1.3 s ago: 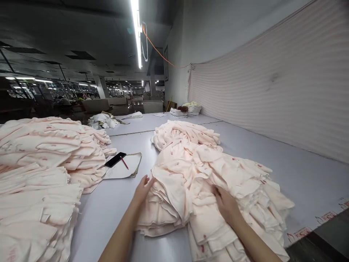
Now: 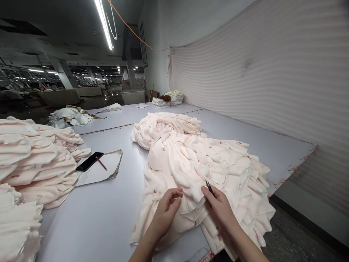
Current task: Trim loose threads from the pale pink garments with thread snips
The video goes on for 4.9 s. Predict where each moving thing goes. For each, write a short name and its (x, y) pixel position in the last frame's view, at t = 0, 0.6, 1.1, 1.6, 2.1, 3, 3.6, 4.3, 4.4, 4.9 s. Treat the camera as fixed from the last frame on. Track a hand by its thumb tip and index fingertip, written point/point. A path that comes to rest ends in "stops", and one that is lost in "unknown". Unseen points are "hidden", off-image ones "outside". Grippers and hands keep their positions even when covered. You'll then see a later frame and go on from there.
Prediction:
black thread snips: (210, 189) (218, 200) (215, 206) (217, 204) (217, 197) (209, 188) (207, 190) (202, 189) (203, 189) (210, 191)
tied bundle of pale pink garments: (194, 175) (200, 174) (201, 175) (200, 175) (200, 173) (200, 170) (200, 170) (199, 169) (200, 169) (198, 172)
left hand: (182, 201)/(185, 198) (189, 197)/(192, 194) (192, 198)/(195, 195) (193, 198)/(197, 196) (196, 192)/(198, 191) (196, 184)/(199, 180) (196, 182)/(195, 182) (191, 183)/(191, 185) (192, 183)/(192, 186) (141, 150)/(146, 154)
right hand: (201, 188)/(202, 197) (215, 201)/(208, 190) (220, 211)/(211, 195) (219, 205)/(210, 193) (210, 197)/(208, 189) (205, 188)/(199, 181) (200, 186)/(196, 185) (197, 189)/(193, 185) (197, 187)/(192, 185) (202, 192)/(202, 188)

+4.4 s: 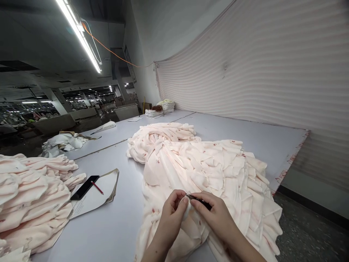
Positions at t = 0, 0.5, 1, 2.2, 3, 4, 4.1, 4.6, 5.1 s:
black thread snips: (200, 202) (209, 201) (217, 203) (197, 205) (192, 197) (208, 196) (205, 198) (230, 182) (205, 185)
tied bundle of pale pink garments: (194, 180) (193, 183) (195, 180) (193, 179) (192, 179) (191, 180) (191, 180) (189, 173) (192, 174)
left hand: (187, 197)/(188, 201) (130, 170)/(136, 173) (185, 191)/(185, 196) (171, 190)/(172, 198) (181, 196)/(184, 198) (138, 170)/(139, 173) (166, 185)/(163, 184) (185, 184)/(186, 187) (150, 172)/(147, 175)
right hand: (193, 201)/(189, 199) (201, 204)/(201, 199) (202, 201)/(200, 195) (187, 198)/(186, 198) (188, 194)/(186, 198) (202, 196)/(200, 199) (201, 198)/(199, 196) (222, 180)/(218, 183) (202, 189)/(200, 178)

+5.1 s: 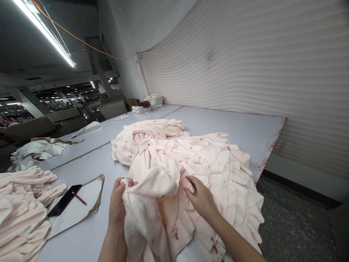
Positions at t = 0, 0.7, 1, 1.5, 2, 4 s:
black thread snips: (192, 185) (175, 177) (171, 169) (168, 165) (150, 189) (186, 175)
tied bundle of pale pink garments: (177, 176) (174, 183) (173, 182) (169, 177) (159, 174) (176, 177)
left hand: (129, 182)/(125, 186) (99, 199)/(100, 198) (120, 196)/(122, 191) (140, 192)/(144, 187) (140, 190)/(145, 194) (159, 192)/(159, 190)
right hand: (188, 189)/(187, 177) (172, 180)/(170, 180) (169, 172)/(170, 175) (167, 166)/(168, 166) (145, 190)/(143, 190) (180, 175)/(180, 180)

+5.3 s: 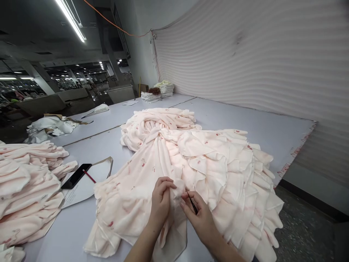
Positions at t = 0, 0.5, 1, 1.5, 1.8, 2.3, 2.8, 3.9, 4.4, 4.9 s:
black thread snips: (193, 204) (195, 211) (194, 211) (193, 212) (195, 213) (197, 201) (191, 197) (199, 182) (196, 189) (211, 143)
tied bundle of pale pink garments: (184, 173) (186, 175) (187, 176) (187, 177) (187, 177) (187, 176) (188, 172) (189, 169) (188, 168) (183, 158)
left hand: (167, 189)/(176, 188) (166, 205)/(169, 207) (169, 208)/(170, 209) (170, 208)/(171, 209) (169, 207)/(171, 209) (173, 202)/(176, 201) (181, 195)/(183, 192) (183, 192)/(186, 191) (174, 190)/(178, 194) (148, 173)/(152, 171)
right hand: (182, 204)/(183, 200) (187, 212)/(183, 206) (187, 210)/(182, 209) (187, 212)/(181, 210) (188, 213)/(183, 208) (187, 197)/(188, 199) (188, 197)/(184, 194) (192, 178)/(191, 186) (190, 187)/(187, 190) (206, 144)/(209, 149)

